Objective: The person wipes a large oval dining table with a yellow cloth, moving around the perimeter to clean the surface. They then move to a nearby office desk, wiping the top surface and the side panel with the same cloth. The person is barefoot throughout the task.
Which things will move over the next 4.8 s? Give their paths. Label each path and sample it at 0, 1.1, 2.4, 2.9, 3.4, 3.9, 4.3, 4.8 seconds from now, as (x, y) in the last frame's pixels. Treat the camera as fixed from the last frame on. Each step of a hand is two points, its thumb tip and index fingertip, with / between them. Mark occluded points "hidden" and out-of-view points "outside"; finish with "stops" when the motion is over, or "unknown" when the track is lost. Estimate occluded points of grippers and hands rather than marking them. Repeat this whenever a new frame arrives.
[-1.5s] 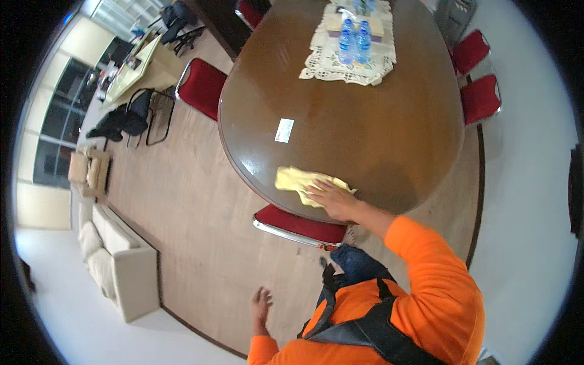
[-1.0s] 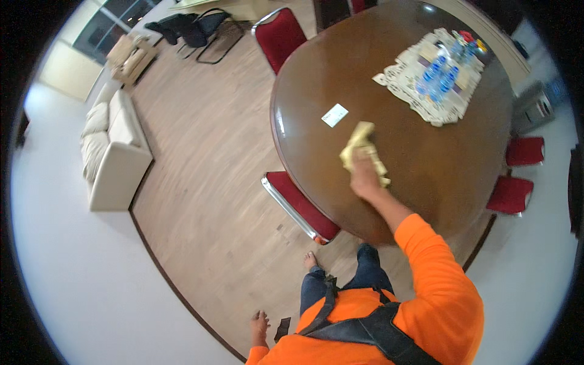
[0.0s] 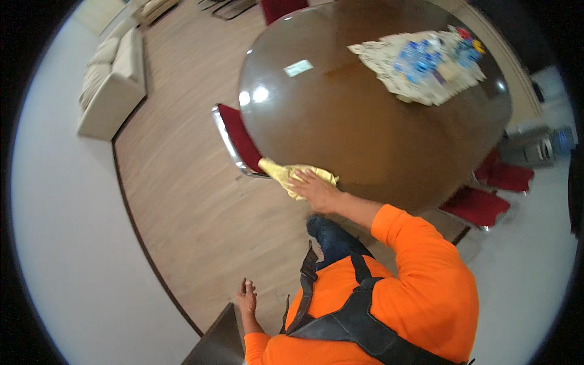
yellow cloth: (294, 177) (362, 129) (414, 121) (456, 121) (455, 138) (409, 200) (454, 156) (455, 144)
cream lace table runner: (420, 68) (420, 68) (422, 69) (412, 75) (398, 75) (403, 63) stops
left hand: (249, 282)/(245, 279) (305, 264)/(297, 261) (405, 81)/(395, 80) (391, 95)/(383, 95) (399, 105)/(389, 105) (336, 178)/(321, 173) (318, 238)/(309, 233) (337, 259)/(323, 253)
right hand: (309, 196)/(292, 183) (376, 144)/(365, 132) (411, 137)/(409, 126) (466, 136)/(464, 127) (448, 153)/(449, 141) (424, 206)/(419, 197) (441, 175)/(442, 163) (464, 159)/(462, 147)

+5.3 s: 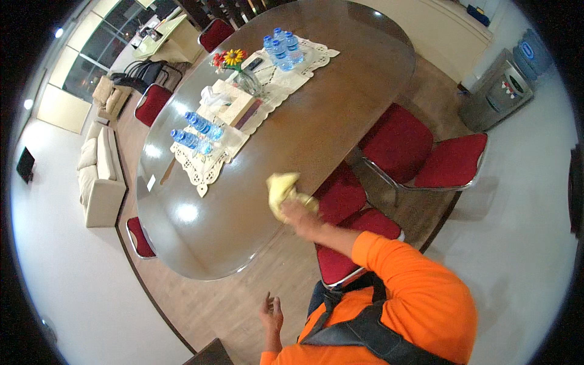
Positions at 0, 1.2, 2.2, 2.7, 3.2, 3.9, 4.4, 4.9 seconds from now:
yellow cloth: (287, 193) (293, 158) (318, 164) (401, 182) (431, 154) (442, 133) (453, 131) (467, 97)
left hand: (275, 300)/(267, 294) (347, 315)/(340, 315) (310, 303)/(300, 304) (383, 199)/(365, 187) (407, 151)/(405, 148) (443, 120)/(437, 117) (492, 140)/(492, 135) (475, 128)/(463, 119)
right hand: (294, 217)/(283, 207) (308, 166)/(295, 161) (339, 183)/(326, 182) (407, 153)/(392, 169) (446, 137)/(427, 140) (453, 154)/(431, 130) (449, 132)/(431, 141) (463, 95)/(452, 90)

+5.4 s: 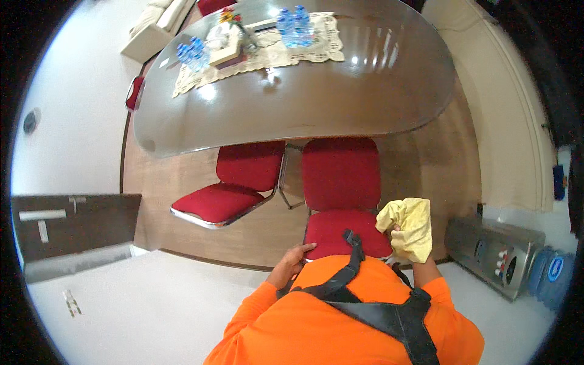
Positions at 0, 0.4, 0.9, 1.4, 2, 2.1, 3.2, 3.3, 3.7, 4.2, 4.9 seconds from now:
yellow cloth: (408, 226) (413, 208) (388, 213) (418, 158) (386, 110) (380, 114) (422, 31) (424, 32) (412, 105) (361, 98) (347, 16)
red chair with chrome frame: (342, 203) (344, 196) (339, 180) (334, 191) (337, 199) (337, 199) (348, 191) stops
left hand: (312, 243)/(315, 244) (315, 233)/(316, 226) (311, 218)/(313, 205) (294, 215)/(295, 206) (298, 230)/(287, 237) (298, 230)/(288, 237) (405, 262)/(390, 277) (410, 256)/(396, 269) (411, 223)/(397, 231) (408, 255)/(397, 265) (468, 201)/(461, 215)
right hand: (407, 217)/(408, 205) (409, 201)/(409, 186) (396, 205)/(393, 196) (419, 147)/(413, 140) (362, 139)/(353, 127) (362, 141)/(352, 128) (426, 36)/(428, 30) (426, 40)/(427, 34) (409, 127)/(397, 115) (372, 115)/(357, 104) (350, 30)/(344, 23)

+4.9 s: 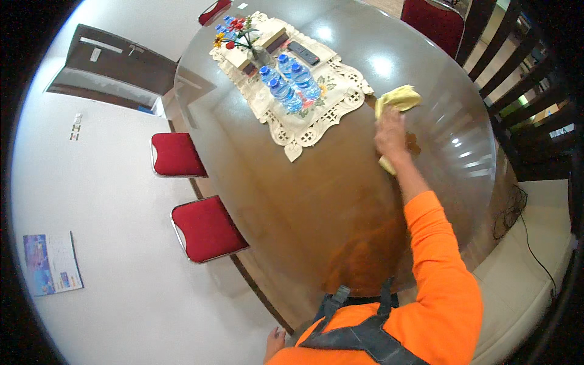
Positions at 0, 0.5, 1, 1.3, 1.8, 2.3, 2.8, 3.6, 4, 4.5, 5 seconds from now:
yellow cloth: (395, 105) (290, 220) (372, 196) (326, 235) (354, 260) (466, 166) (408, 197) (397, 106) (300, 195) (247, 102) (328, 252)
left hand: (283, 332)/(275, 329) (270, 310)/(262, 303) (284, 332)/(281, 329) (267, 320)/(263, 314) (286, 327)/(281, 322) (275, 301)/(269, 296) (284, 313)/(277, 308) (273, 350)/(271, 349) (292, 340)/(287, 337) (266, 335)/(268, 335) (273, 317)/(278, 317)
right hand: (377, 124)/(384, 109) (296, 243)/(283, 232) (365, 229)/(367, 214) (351, 242)/(345, 229) (384, 273)/(382, 262) (464, 199)/(464, 186) (409, 218)/(403, 203) (399, 136)/(393, 124) (323, 215)/(313, 201) (252, 119)/(250, 106) (333, 263)/(322, 252)

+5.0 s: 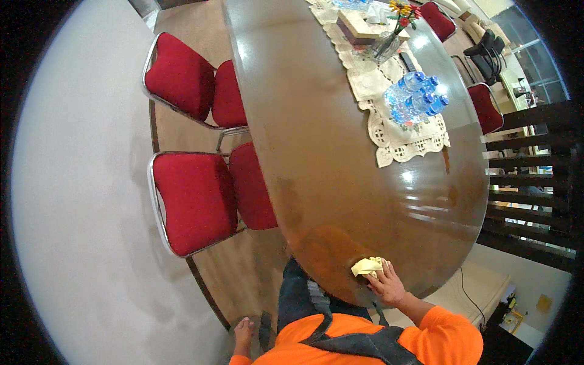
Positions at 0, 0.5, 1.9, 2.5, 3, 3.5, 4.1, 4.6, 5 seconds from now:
yellow cloth: (368, 266) (325, 47) (368, 282) (407, 267) (464, 195) (483, 152) (425, 266) (449, 87) (464, 211)
left hand: (248, 319)/(250, 318) (244, 327)/(248, 326) (289, 345)/(282, 338) (301, 331)/(302, 330) (368, 330)/(358, 328) (399, 334)/(389, 334) (426, 319)/(421, 317) (457, 282)/(453, 284) (451, 276)/(446, 277)
right hand: (368, 277)/(363, 266) (319, 61)/(324, 47) (379, 289)/(374, 286) (412, 280)/(411, 273) (460, 219)/(461, 210) (479, 166)/(479, 158) (431, 261)/(425, 264) (453, 104)/(449, 93) (471, 202)/(466, 204)

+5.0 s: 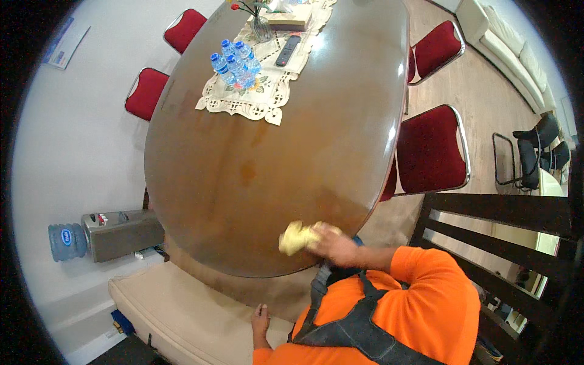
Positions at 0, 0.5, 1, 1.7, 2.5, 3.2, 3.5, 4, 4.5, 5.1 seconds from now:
yellow cloth: (299, 237) (366, 147) (343, 162) (294, 170) (321, 203) (325, 215) (410, 100) (329, 281) (406, 232) (455, 189)
left hand: (262, 307)/(263, 307) (275, 347)/(279, 347) (256, 310)/(257, 307) (303, 324)/(302, 326) (269, 258)/(261, 258) (266, 279)/(263, 274) (249, 320)/(248, 314) (262, 298)/(259, 289) (375, 244)/(375, 234) (462, 200)/(456, 195)
right hand: (326, 242)/(312, 234) (370, 180)/(362, 161) (363, 183)/(352, 168) (320, 166)/(300, 165) (340, 192)/(325, 190) (353, 219)/(337, 212) (404, 124)/(403, 117) (339, 276)/(322, 270) (440, 213)/(408, 210) (463, 215)/(455, 180)

